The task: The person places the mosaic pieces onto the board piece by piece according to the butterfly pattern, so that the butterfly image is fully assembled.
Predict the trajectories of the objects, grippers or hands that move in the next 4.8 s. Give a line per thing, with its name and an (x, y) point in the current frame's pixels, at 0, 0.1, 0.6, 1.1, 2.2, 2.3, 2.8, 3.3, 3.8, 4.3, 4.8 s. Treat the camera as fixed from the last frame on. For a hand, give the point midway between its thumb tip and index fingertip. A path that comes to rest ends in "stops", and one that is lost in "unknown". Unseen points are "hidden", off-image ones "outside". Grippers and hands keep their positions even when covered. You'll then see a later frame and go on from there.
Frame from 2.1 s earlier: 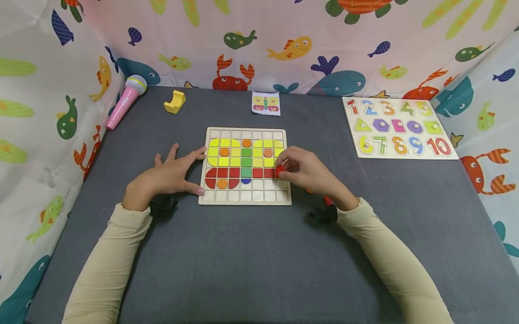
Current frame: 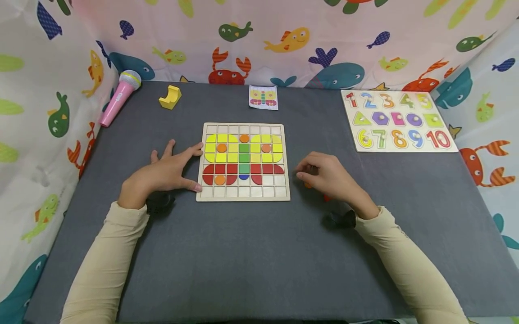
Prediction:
orange round mosaic piece: (308, 184) (308, 184) (310, 183) (308, 179) (268, 181) stops
red quarter-circle mosaic piece: (327, 198) (327, 198) (327, 198) (327, 198) (327, 198) (327, 198) (327, 198) (327, 198) (328, 194) (317, 187) (282, 180)
right hand: (298, 174) (304, 175) (308, 183) (309, 178) (270, 178) (269, 179) (275, 178) (310, 179) (325, 195) (317, 187) (285, 179)

